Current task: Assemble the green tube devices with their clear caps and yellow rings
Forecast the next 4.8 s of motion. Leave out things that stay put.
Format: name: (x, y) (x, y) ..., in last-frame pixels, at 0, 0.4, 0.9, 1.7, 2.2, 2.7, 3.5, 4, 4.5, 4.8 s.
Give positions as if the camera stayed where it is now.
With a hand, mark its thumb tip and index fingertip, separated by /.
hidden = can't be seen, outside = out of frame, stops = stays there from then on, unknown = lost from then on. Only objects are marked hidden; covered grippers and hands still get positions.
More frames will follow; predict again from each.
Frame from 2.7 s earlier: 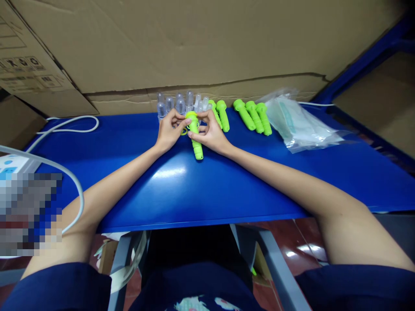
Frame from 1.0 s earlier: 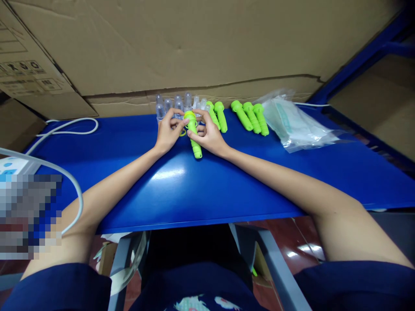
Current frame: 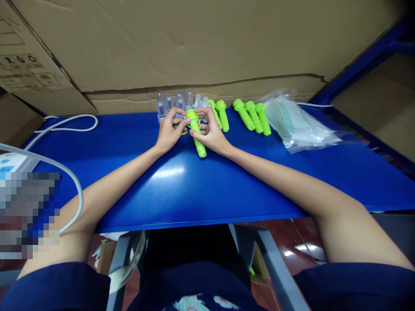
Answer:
right hand: (187, 132)/(193, 112) (187, 134)/(193, 114) (187, 133)/(192, 115) (187, 132)/(196, 117) (187, 131)/(195, 113) (186, 132)/(195, 113) (190, 124)/(192, 115) (186, 129)/(191, 110) stops

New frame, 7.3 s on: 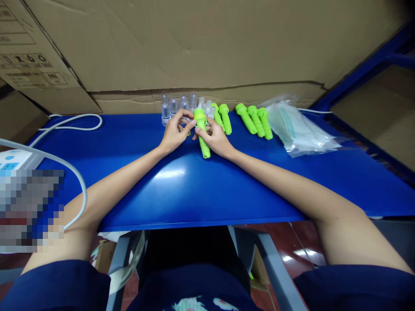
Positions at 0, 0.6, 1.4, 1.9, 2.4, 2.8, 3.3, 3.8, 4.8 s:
green tube device: (202, 133) (202, 134) (237, 114) (232, 120) stops
green tube device: (246, 118) (246, 118) hidden hidden hidden (250, 120) (248, 91) (198, 137) (202, 139)
yellow ring: hidden hidden hidden hidden hidden hidden hidden (183, 117) (195, 118)
left hand: (199, 122)/(192, 119) (197, 122)/(190, 122) (184, 123)/(185, 120) (190, 134)/(191, 129) (189, 129)/(186, 130) (191, 127)/(187, 131) (189, 116)/(186, 122) (181, 109)/(181, 116) (197, 124)/(196, 116)
right hand: (192, 128)/(193, 119) (192, 127)/(194, 111) (233, 110)/(246, 97) (233, 112)/(234, 109) (243, 111)/(246, 107) (240, 118)/(245, 115) (242, 97)/(240, 94) (192, 140)/(194, 122) (194, 142)/(193, 111)

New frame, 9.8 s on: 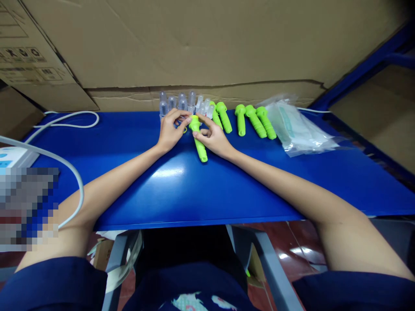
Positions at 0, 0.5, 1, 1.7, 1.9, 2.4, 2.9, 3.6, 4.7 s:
left hand: (194, 117)/(192, 114) (196, 120)/(196, 111) (195, 119)/(193, 112) (197, 121)/(194, 116) (197, 122)/(195, 116) (198, 123)/(201, 111) stops
right hand: (190, 134)/(192, 112) (192, 129)/(194, 108) (194, 129)/(194, 109) (195, 129)/(197, 115) (192, 133)/(195, 111) (193, 133)/(197, 105) (192, 133)/(196, 108) (191, 130)/(195, 109) (195, 129)/(200, 111)

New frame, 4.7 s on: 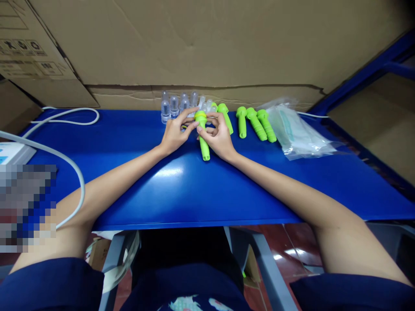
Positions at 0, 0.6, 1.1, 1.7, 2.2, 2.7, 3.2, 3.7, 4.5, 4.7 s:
left hand: (201, 123)/(201, 111) (197, 123)/(199, 116) (196, 123)/(198, 116) (196, 124)/(195, 121) (200, 126)/(193, 126) (200, 125)/(194, 123) (201, 128)/(194, 129) (203, 128)/(196, 123) (203, 127)/(196, 124) (202, 126)/(196, 120)
right hand: (197, 129)/(202, 112) (198, 130)/(198, 112) (196, 131)/(197, 113) (196, 131)/(199, 117) (195, 132)/(202, 119) (196, 132)/(203, 120) (196, 131)/(202, 118) (200, 128)/(206, 119) (201, 127)/(205, 118) (206, 122)/(205, 117)

